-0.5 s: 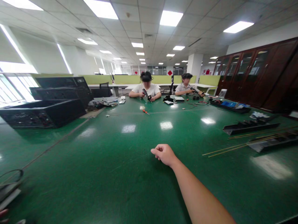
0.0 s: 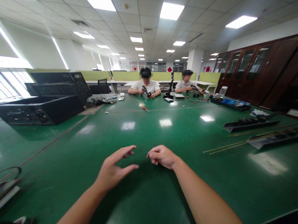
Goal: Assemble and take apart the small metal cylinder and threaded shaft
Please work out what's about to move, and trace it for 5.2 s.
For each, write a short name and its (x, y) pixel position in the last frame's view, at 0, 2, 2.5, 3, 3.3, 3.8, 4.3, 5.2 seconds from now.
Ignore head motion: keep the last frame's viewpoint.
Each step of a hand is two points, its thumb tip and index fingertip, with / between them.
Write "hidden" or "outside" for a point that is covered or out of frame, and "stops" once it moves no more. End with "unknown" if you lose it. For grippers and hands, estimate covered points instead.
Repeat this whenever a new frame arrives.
metal cylinder with threaded shaft: hidden hidden hidden (97, 152) (139, 156) (141, 159) (140, 156) (141, 156)
right hand: (148, 156)/(146, 159) (144, 161)/(146, 162) (143, 162)/(146, 162) (146, 155)/(147, 153) (151, 158)/(148, 147) (147, 162)/(144, 159) (144, 159)/(143, 157) (144, 158)/(143, 157)

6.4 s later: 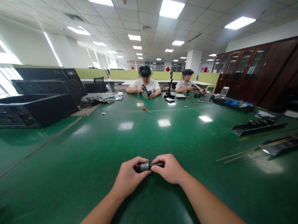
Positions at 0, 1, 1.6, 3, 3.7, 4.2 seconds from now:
right hand: (152, 168)/(150, 167) (154, 167)/(152, 167) (155, 166)/(154, 166) (156, 163)/(156, 163) stops

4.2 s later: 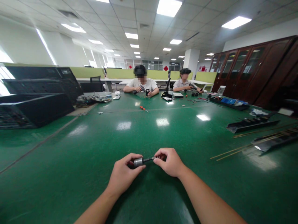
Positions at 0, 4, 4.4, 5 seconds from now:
metal cylinder with threaded shaft: hidden hidden (90, 171) (147, 165)
right hand: (154, 161)/(154, 160) (204, 172)/(180, 165) (147, 167)/(148, 156) (157, 172)/(151, 161)

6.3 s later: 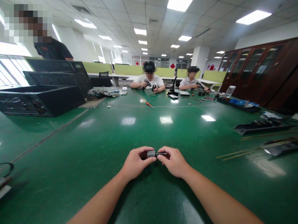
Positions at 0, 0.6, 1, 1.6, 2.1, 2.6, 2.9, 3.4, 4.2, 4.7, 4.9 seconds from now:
right hand: (159, 157)/(157, 156) (159, 156)/(157, 155) (160, 156)/(157, 156) (159, 156)/(157, 156) (160, 156)/(157, 156) (160, 155)/(158, 155) (161, 155)/(158, 155) (161, 154)/(159, 153) (162, 154)/(160, 153) (163, 152)/(161, 152) (164, 152)/(162, 152)

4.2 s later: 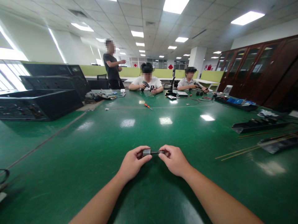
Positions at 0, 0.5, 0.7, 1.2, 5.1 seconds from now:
left hand: (151, 156)/(151, 149) (151, 156)/(150, 149) (151, 156)/(150, 149) (151, 155)/(150, 149) (117, 170)/(113, 159)
right hand: (160, 155)/(158, 155) (162, 154)/(159, 153) (162, 154)/(160, 153) (163, 153)/(161, 153) (154, 165)/(149, 158)

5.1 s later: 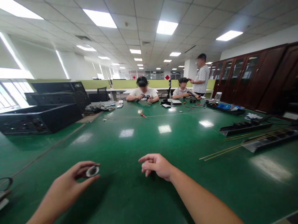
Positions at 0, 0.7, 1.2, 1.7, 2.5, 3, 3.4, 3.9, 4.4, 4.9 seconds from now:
metal cylinder with threaded shaft: (92, 171) (144, 163) (143, 163) (143, 162) stops
left hand: (110, 173)/(107, 164) (147, 167)/(146, 158) (146, 165)/(145, 162) (146, 166)/(144, 161) (145, 165)/(143, 160) stops
right hand: (142, 167)/(139, 162) (152, 167)/(147, 161) (149, 165)/(146, 163) (147, 163)/(145, 163) (147, 161)/(145, 162) (148, 161)/(146, 162) (148, 161)/(147, 162) stops

